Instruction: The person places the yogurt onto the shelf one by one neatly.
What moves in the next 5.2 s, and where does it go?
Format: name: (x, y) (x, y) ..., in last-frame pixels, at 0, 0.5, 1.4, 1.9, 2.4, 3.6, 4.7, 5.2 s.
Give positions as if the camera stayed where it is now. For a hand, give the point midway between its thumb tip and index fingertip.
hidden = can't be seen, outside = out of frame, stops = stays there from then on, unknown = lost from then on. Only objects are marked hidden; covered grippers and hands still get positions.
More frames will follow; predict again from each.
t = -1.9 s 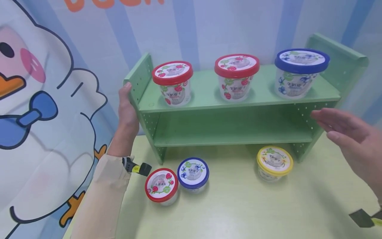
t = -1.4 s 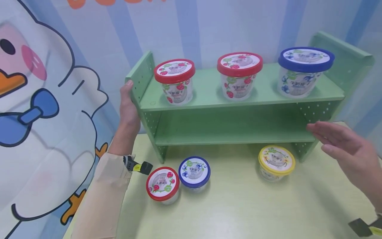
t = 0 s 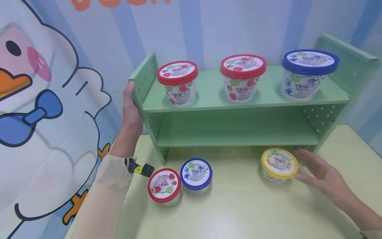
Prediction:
yellow-lidded yogurt cup: (279, 166) (279, 166) (279, 166) (280, 166) (279, 166) (281, 163) (274, 154) (263, 145)
right hand: (290, 159) (285, 161) (280, 165) (278, 166) (275, 165) (276, 163) (269, 152) (259, 144)

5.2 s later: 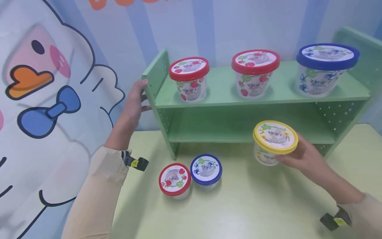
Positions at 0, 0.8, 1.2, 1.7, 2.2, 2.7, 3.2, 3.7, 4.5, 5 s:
yellow-lidded yogurt cup: (275, 142) (263, 134) (256, 133) (244, 129) (235, 127) (228, 126) (220, 125) (211, 126) (206, 125) (203, 125)
right hand: (270, 142) (260, 134) (254, 133) (243, 130) (235, 127) (229, 124) (222, 124) (213, 125) (208, 123) (205, 122)

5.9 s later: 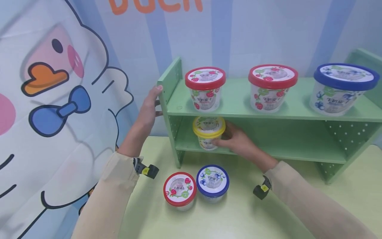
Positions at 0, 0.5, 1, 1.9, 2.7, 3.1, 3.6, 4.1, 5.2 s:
right hand: (211, 130) (219, 132) (227, 136) (234, 154) (228, 173) (224, 178) (219, 180) stops

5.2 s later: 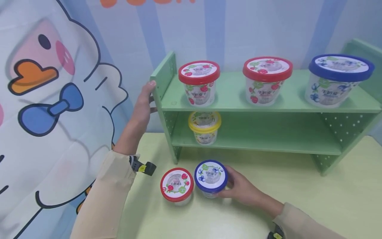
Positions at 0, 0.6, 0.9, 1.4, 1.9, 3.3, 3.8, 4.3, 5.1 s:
blue-lidded yogurt cup: (211, 179) (218, 178) (225, 171) (234, 163) (244, 154) (260, 134) (261, 132) (259, 130) (257, 130)
right hand: (213, 176) (219, 174) (226, 168) (234, 161) (244, 155) (259, 136) (261, 132) (261, 129) (258, 129)

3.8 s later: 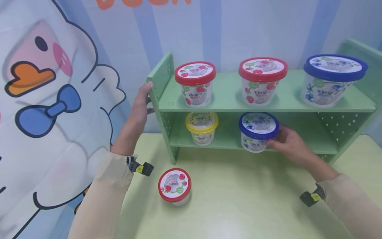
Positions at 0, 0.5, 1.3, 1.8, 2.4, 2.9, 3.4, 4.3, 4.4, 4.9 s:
right hand: (258, 132) (258, 129) (255, 128) (256, 128) (257, 128) (261, 126) (268, 125) (277, 133) (278, 134) (282, 143)

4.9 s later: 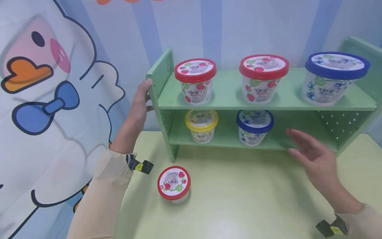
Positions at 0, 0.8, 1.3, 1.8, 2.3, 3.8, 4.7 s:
right hand: (282, 141) (242, 164) (213, 169) (196, 176) (185, 181) (179, 182) (185, 181)

